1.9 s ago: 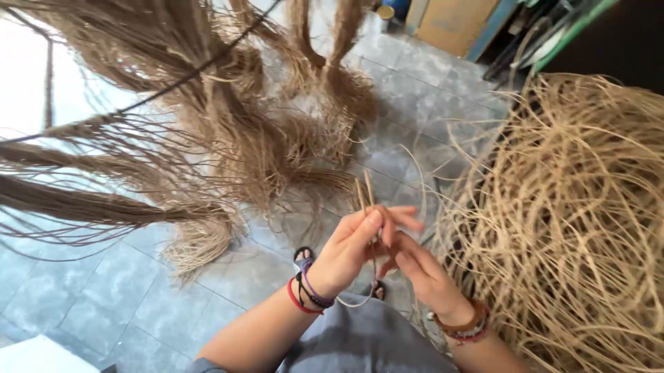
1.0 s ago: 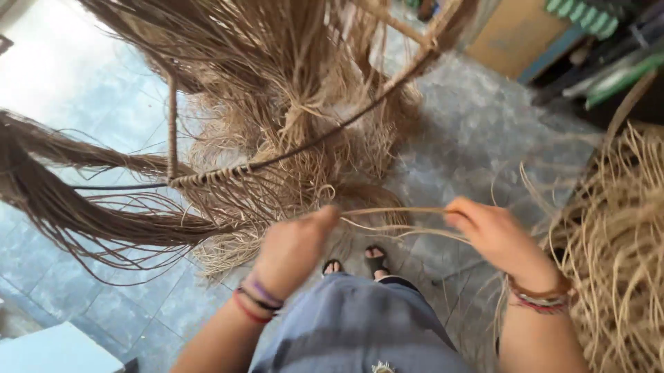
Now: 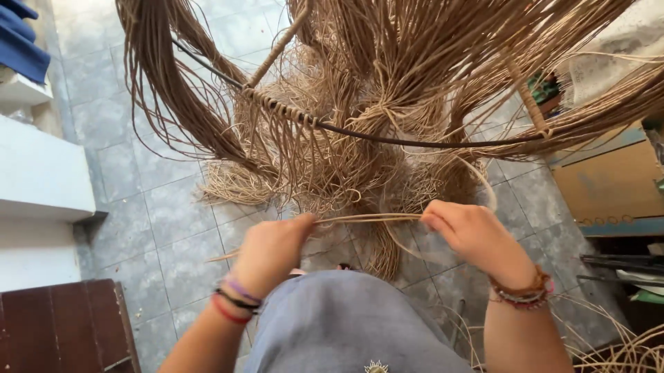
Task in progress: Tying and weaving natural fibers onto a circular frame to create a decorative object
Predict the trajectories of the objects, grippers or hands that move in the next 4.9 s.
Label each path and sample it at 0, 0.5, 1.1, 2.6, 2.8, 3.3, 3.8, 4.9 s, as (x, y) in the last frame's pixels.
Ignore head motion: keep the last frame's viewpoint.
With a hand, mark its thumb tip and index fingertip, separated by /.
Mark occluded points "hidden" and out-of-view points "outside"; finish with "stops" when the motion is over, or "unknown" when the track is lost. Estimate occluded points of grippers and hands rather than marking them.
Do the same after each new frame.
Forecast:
tan fiber strand: (368, 218) (365, 221) (364, 208) (381, 138) (380, 143) (402, 182) (409, 168) (377, 183)
left hand: (304, 231)/(313, 225) (310, 243)/(312, 239) (303, 204)/(311, 202) (383, 160)/(367, 130) (383, 157)/(367, 122) (396, 237)/(396, 228) (402, 156)/(399, 147) (367, 201)/(361, 229)
right hand: (426, 218)/(430, 227) (414, 223)/(411, 221) (434, 216)/(424, 227) (391, 152)/(387, 134) (396, 154)/(385, 132) (402, 213)/(380, 190) (410, 186)/(412, 179) (389, 191)/(390, 187)

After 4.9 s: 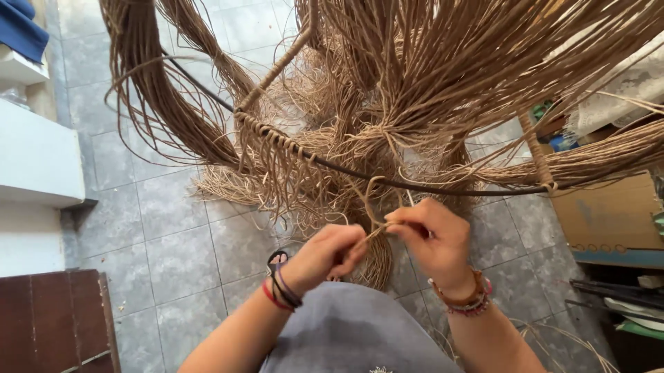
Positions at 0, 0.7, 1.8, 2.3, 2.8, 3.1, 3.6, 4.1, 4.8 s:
tan fiber strand: (373, 212) (379, 212) (365, 199) (356, 209) (319, 195) (320, 184) (334, 197) (336, 198) (331, 184)
left hand: (361, 228)/(354, 258) (381, 277)/(383, 288) (368, 231)/(386, 232) (313, 239)/(311, 241) (312, 226)/(323, 209) (287, 206)/(315, 190) (300, 142)/(309, 182) (273, 98)/(283, 140) (304, 191)/(306, 215)
right hand: (386, 225)/(387, 218) (388, 223)/(384, 214) (378, 221)/(368, 201) (367, 217)/(359, 204) (324, 226)/(324, 214) (318, 221)/(318, 218) (352, 220)/(339, 215) (360, 223)/(350, 228) (338, 243)/(348, 245)

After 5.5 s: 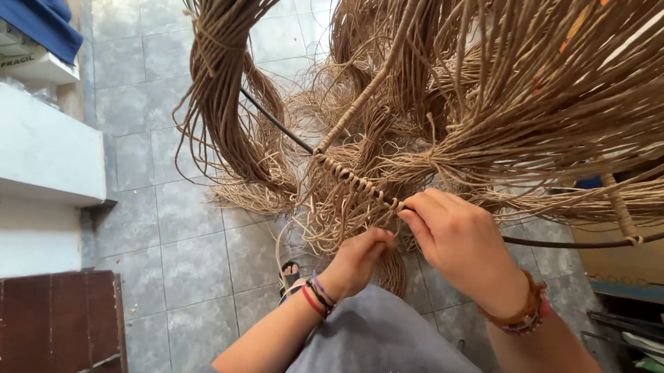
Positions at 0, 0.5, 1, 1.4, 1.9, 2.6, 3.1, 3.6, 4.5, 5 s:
tan fiber strand: (392, 216) (372, 191) (371, 198) hidden hidden hidden hidden hidden hidden hidden
left hand: (383, 245)/(393, 246) (378, 227)/(378, 196) (363, 288)/(378, 252) (424, 318)/(431, 314) outside outside outside outside outside outside
right hand: (403, 212)/(406, 213) (379, 197)/(417, 219) (378, 213)/(386, 190) (421, 330)/(444, 297) outside outside outside outside outside outside

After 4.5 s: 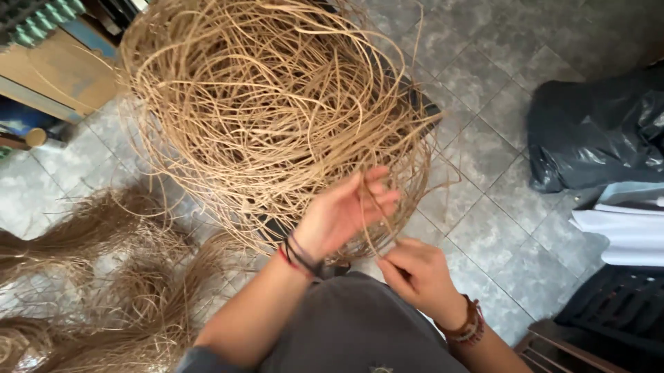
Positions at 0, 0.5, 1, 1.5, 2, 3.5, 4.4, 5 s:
tan fiber strand: (378, 216) (357, 182) (320, 197) (298, 192) (322, 181) (232, 275) outside outside
left hand: (359, 177)/(387, 170) (355, 175)/(343, 185) (286, 222)/(289, 227) (253, 252)/(253, 254) (299, 225)/(298, 232) (235, 308)/(242, 305) outside outside
right hand: (378, 259)/(395, 274) (380, 225)/(369, 204) (354, 171)/(356, 172) (354, 142)/(356, 142) (350, 153)/(349, 153) (297, 203)/(287, 162) outside outside

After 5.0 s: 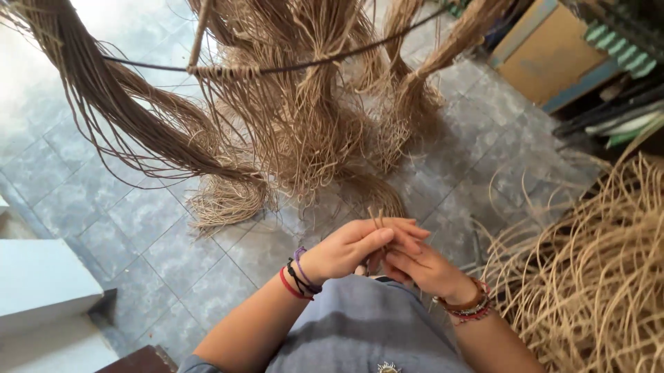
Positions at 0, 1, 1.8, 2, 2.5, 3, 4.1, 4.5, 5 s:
tan fiber strand: (378, 230) (375, 195) (336, 189) (332, 178) (321, 173) (329, 156) (319, 52) (356, 80) (358, 60)
left hand: (393, 228)/(420, 248) (366, 221)/(365, 151) (327, 215)/(322, 158) (294, 196)/(298, 187) (277, 182)/(284, 179) (266, 146)/(273, 140) (343, 88)/(312, 60) (357, 118)/(349, 128) (354, 48)/(345, 34)
right hand: (383, 242)/(374, 261) (388, 196)/(386, 194) (352, 188)/(353, 192) (369, 178)/(371, 182) (365, 172)/(363, 175) (385, 166)/(394, 180) (336, 46)/(335, 46) (376, 95)/(365, 96) (370, 75)/(367, 67)

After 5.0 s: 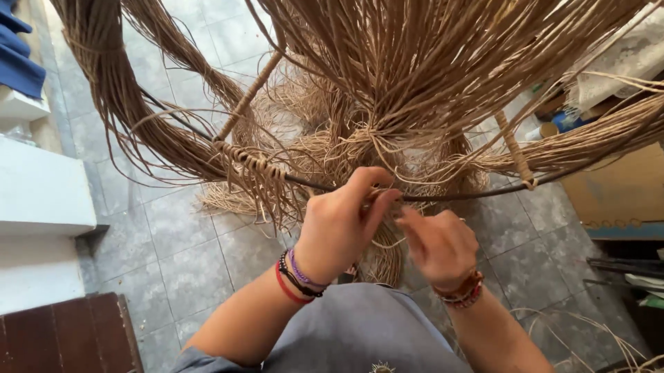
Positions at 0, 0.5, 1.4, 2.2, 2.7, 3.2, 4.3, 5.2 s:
tan fiber strand: (394, 205) (382, 213) (374, 221) (372, 221) (362, 231) (360, 226) (344, 231) (354, 202)
left hand: (393, 197)/(390, 181) (382, 244)/(380, 243) (379, 280)/(375, 282) (381, 248)/(385, 251) (338, 250)/(323, 256) (366, 266)/(346, 265) (250, 159)/(276, 208) (351, 205)/(362, 182)
right hand: (402, 219)/(403, 208) (386, 238)/(382, 238) (380, 232)/(382, 220) (378, 237)/(378, 229) (371, 231)/(372, 226) (367, 241)/(367, 233) (370, 237)/(362, 233) (366, 245)/(368, 228)

